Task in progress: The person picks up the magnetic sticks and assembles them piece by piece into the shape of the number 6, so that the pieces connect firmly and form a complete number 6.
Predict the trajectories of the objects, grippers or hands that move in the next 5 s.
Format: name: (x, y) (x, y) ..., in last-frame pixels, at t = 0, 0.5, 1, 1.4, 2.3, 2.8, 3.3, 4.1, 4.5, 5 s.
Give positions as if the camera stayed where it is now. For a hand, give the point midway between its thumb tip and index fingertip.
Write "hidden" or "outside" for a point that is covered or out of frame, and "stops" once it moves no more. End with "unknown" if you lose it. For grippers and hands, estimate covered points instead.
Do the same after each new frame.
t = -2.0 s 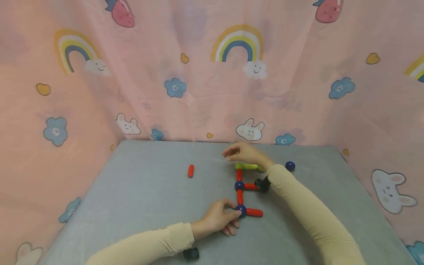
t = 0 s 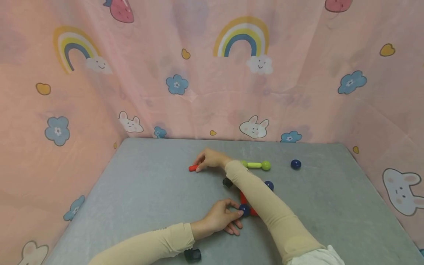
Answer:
red magnetic stick: (194, 168) (197, 167) (202, 162) (212, 166) (241, 178) (265, 188) (274, 195) (275, 200) stops
left hand: (248, 210) (248, 210) (248, 210) (248, 210) (249, 210) (248, 210) (253, 187) (273, 183) stops
right hand: (201, 168) (204, 166) (209, 163) (219, 166) (246, 178) (268, 188) (279, 194) (279, 198) stops

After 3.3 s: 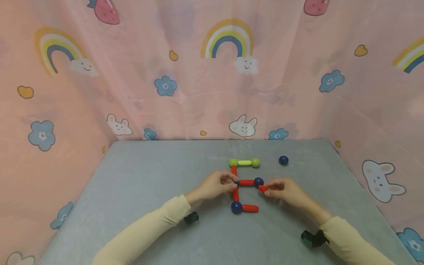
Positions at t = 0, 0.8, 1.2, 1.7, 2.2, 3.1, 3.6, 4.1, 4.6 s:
left hand: (243, 184) (262, 180) (262, 180) (262, 180) (262, 180) (262, 180) (260, 190) (254, 206) (252, 208)
right hand: (269, 189) (269, 194) (268, 193) (267, 194) (266, 194) (266, 194) (271, 191) (290, 164) (286, 156)

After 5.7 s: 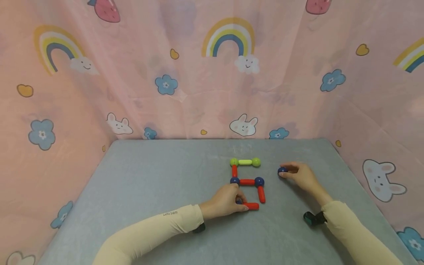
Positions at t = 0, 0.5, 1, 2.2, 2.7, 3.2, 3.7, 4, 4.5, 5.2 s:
blue magnetic ball: (283, 172) (280, 185) (277, 193) (265, 205) stops
left hand: (253, 206) (253, 206) (253, 206) (253, 206) (253, 206) (261, 194) (267, 183) stops
right hand: (284, 169) (281, 182) (279, 191) (269, 202) stops

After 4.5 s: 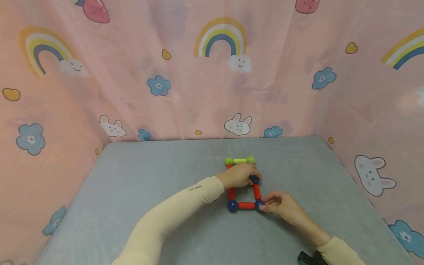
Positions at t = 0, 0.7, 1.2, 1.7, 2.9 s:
left hand: (262, 181) (262, 181) (258, 170) (238, 156) unknown

